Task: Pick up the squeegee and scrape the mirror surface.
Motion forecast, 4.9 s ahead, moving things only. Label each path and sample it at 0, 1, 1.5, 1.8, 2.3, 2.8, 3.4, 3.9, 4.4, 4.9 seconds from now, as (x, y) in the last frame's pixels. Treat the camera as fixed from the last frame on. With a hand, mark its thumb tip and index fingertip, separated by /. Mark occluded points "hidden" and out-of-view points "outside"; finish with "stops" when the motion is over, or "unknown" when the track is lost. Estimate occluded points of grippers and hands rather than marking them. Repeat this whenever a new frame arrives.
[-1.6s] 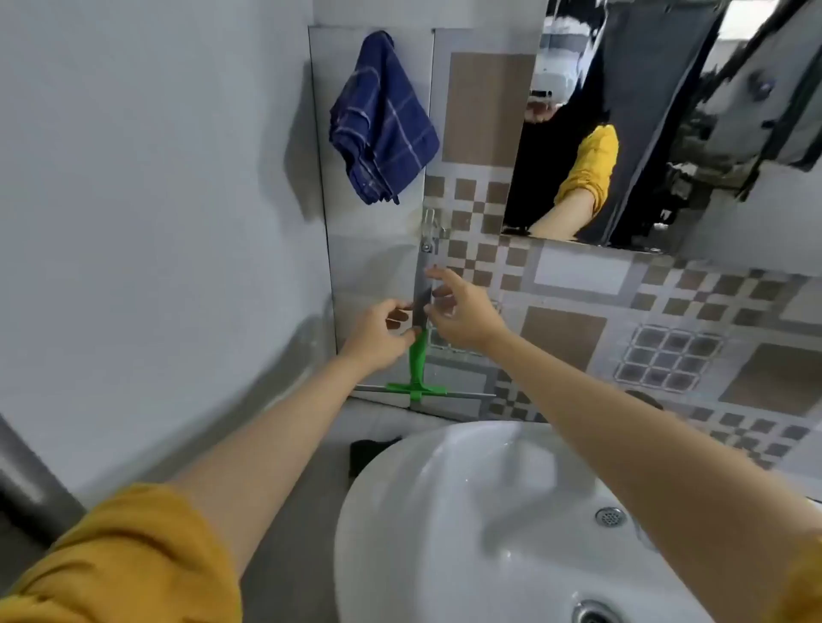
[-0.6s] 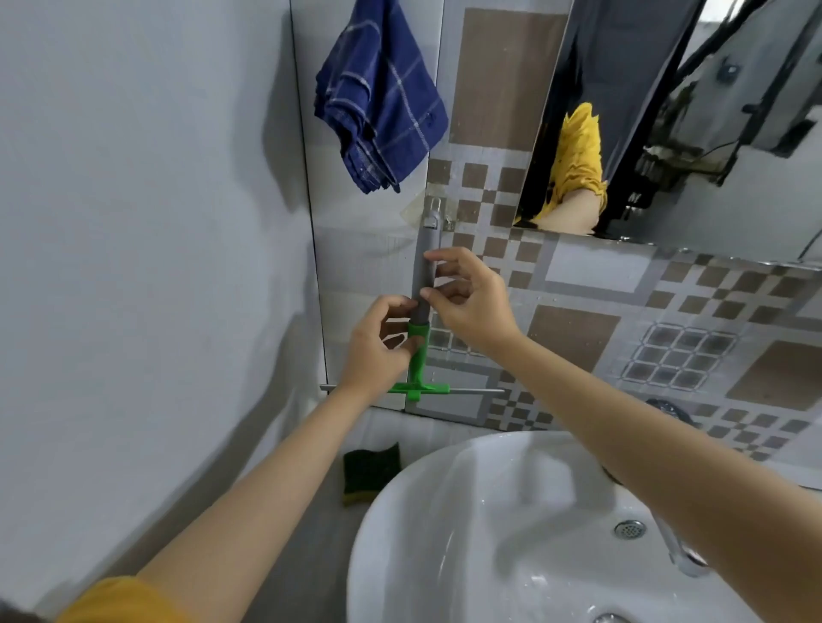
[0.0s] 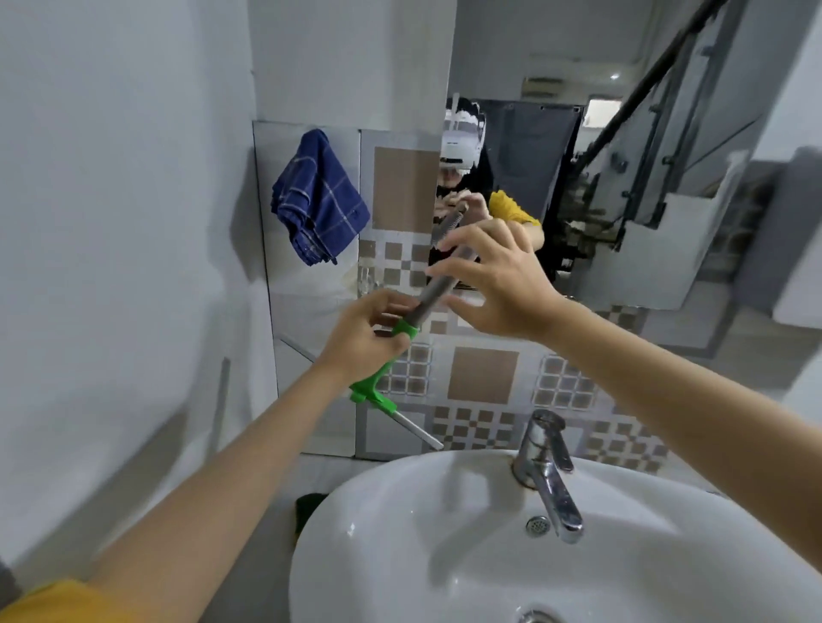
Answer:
green and gray squeegee: (392, 349) (629, 266) (667, 92) outside outside outside outside outside outside outside
left hand: (409, 340)/(416, 307) (606, 280)/(621, 257) (632, 114)/(646, 64) (556, 29)/outside (480, 116)/(471, 36) (453, 148)/(452, 63) (451, 152)/(449, 65) (446, 157)/(443, 70) (437, 153)/(443, 81) (444, 134)/(454, 62)
right hand: (443, 296)/(434, 272) (702, 283)/(683, 260) (741, 111)/(725, 75) outside outside outside outside outside outside outside

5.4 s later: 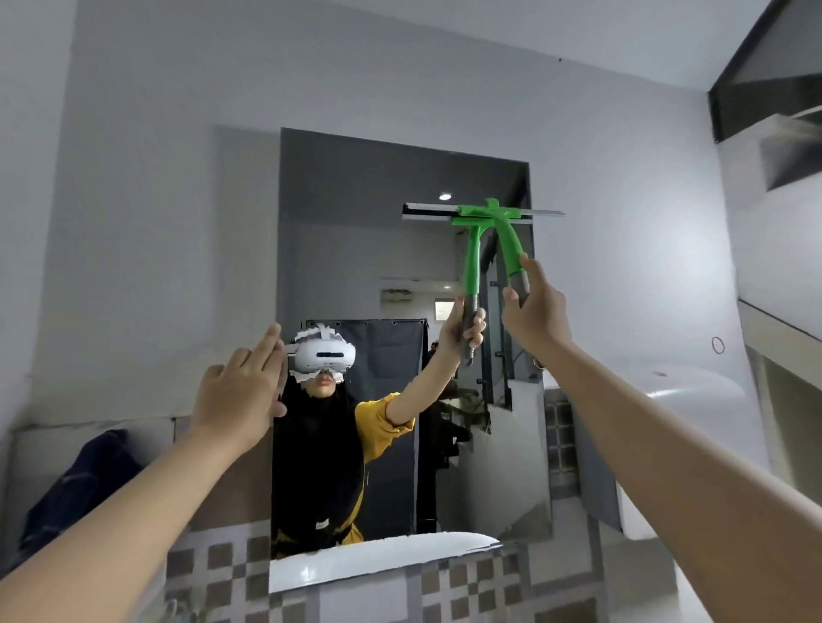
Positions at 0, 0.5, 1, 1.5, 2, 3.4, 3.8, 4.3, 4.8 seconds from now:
green and gray squeegee: (507, 240) (490, 242) (422, 251) (374, 256) (378, 259) (540, 295) (514, 325) (452, 350) (400, 366)
left hand: (277, 416)/(272, 352) (272, 431)/(267, 365) (281, 409)/(274, 341) (281, 413)/(274, 346) (268, 434)/(268, 371) (275, 452)/(278, 379) (269, 455)/(274, 380) (263, 476)/(267, 393) (267, 489)/(267, 402)
right hand: (511, 289)/(518, 256) (477, 286)/(497, 252) (414, 286)/(427, 260) (378, 299)/(383, 271) (404, 306)/(402, 271) (578, 330)/(565, 309) (517, 357)/(519, 334) (436, 382)/(448, 363) (383, 401)/(398, 379)

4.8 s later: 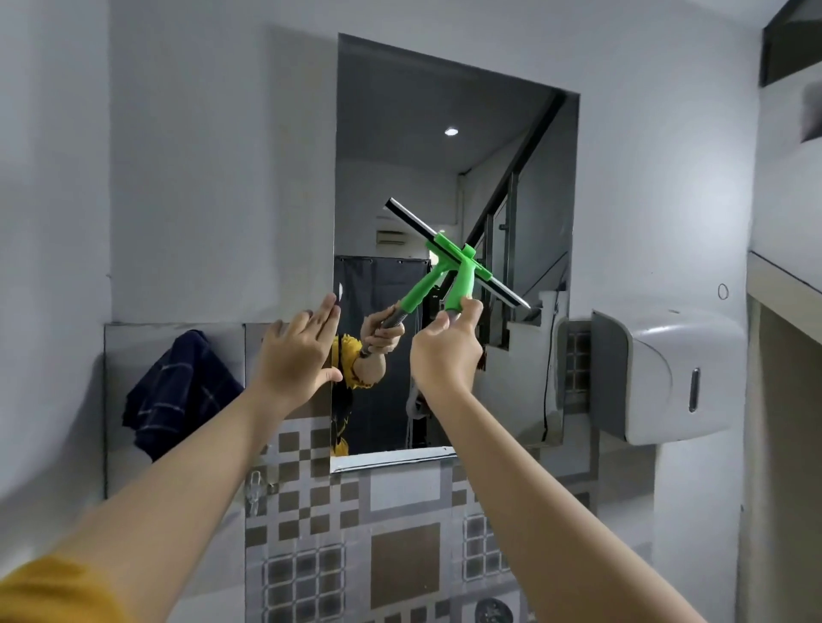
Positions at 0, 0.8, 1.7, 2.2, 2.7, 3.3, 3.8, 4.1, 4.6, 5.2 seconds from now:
green and gray squeegee: (461, 285) (425, 300) (463, 304) (477, 308) (520, 317) (566, 352) (553, 366) (537, 381) (493, 399) (444, 402)
left hand: (327, 391)/(325, 315) (328, 399)/(327, 329) (328, 417)/(329, 351) (326, 412)/(328, 352) (337, 412)/(334, 348) (329, 418)/(334, 351) (328, 418)/(329, 354) (327, 419)/(329, 355) (331, 425)/(330, 358) (330, 443)/(328, 363)
right hand: (445, 315)/(457, 297) (418, 350)/(435, 317) (502, 345)/(491, 319) (511, 345)/(500, 320) (563, 348)/(550, 318) (590, 392)/(585, 359) (566, 407)/(570, 375) (537, 421)/(547, 394) (481, 431)/(492, 414) (426, 440)/(452, 417)

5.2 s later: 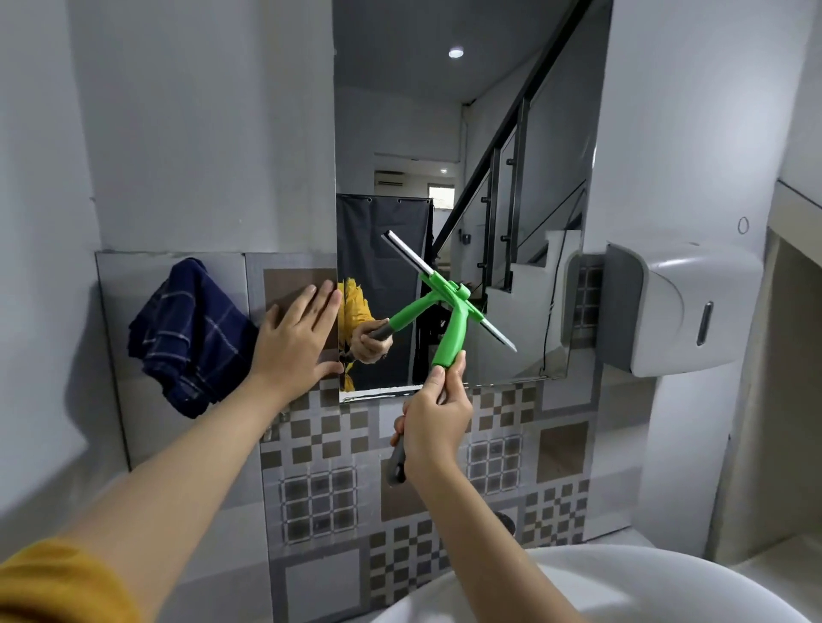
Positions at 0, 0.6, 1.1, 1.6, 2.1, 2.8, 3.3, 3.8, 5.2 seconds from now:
green and gray squeegee: (453, 333) (444, 334) (452, 332) (475, 337) (500, 343) (563, 368) (547, 387) (507, 393) (427, 419)
left hand: (338, 374)/(333, 295) (341, 376)/(333, 310) (338, 385)/(332, 325) stops
right hand: (435, 370)/(461, 348) (435, 389)/(456, 351) (466, 388)/(479, 348) (505, 391)/(508, 349) (538, 389)/(533, 350) (583, 417)/(583, 379) (545, 424)/(556, 398) (498, 421)/(509, 406) (413, 461)/(423, 444)

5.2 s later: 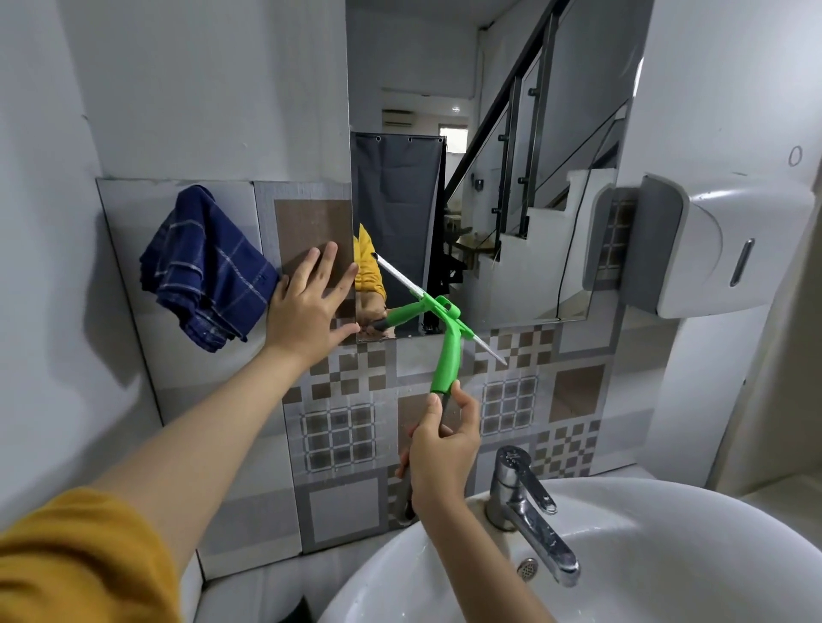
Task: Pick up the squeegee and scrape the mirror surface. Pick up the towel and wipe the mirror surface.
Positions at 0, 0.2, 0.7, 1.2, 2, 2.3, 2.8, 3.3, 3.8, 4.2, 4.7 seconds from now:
green and gray squeegee: (448, 356) (442, 363) (444, 369) (448, 372) (442, 401) (435, 402) (355, 400) (302, 449) (294, 493) (295, 502) (302, 494)
left hand: (353, 328)/(352, 265) (352, 331)/(350, 267) (340, 333)/(342, 270) (328, 336)/(341, 270) (414, 341)/(415, 317) (443, 417)/(452, 398) (368, 417)/(373, 387) (314, 455)/(300, 435) (308, 490)/(292, 461) (305, 500)/(293, 471) (265, 421)/(247, 402)
right hand: (434, 396)/(444, 379) (429, 406)/(436, 390) (435, 418)/(442, 397) (446, 423)/(451, 403) (478, 450)/(470, 418) (503, 432)/(484, 398) (420, 359)/(420, 323) (314, 374)/(321, 339) (291, 421)/(298, 381) (288, 429)/(295, 391) (290, 364)/(293, 341)

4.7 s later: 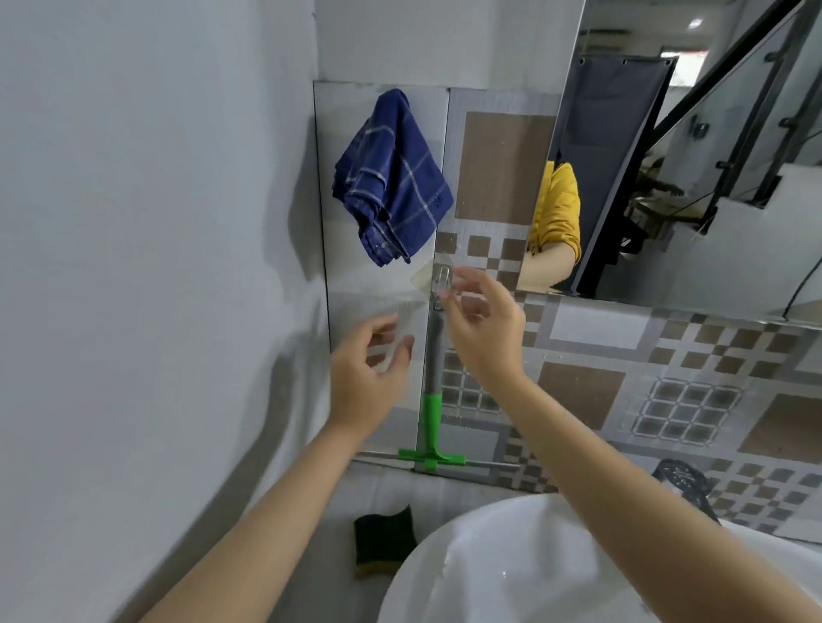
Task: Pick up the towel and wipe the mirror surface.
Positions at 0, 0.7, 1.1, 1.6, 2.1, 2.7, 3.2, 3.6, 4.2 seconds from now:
blue plaid towel: (390, 180) (377, 190) (393, 187) (436, 194) (488, 203) outside outside outside outside
left hand: (412, 341)/(399, 319) (364, 109)/(374, 105) (378, 92)/(390, 84) (425, 40)/(429, 44) outside outside outside outside outside
right hand: (446, 292)/(453, 269) (411, 129)/(413, 132) (406, 114)/(407, 107) (435, 70)/(443, 47) (569, 115)/(616, 37) outside outside outside outside

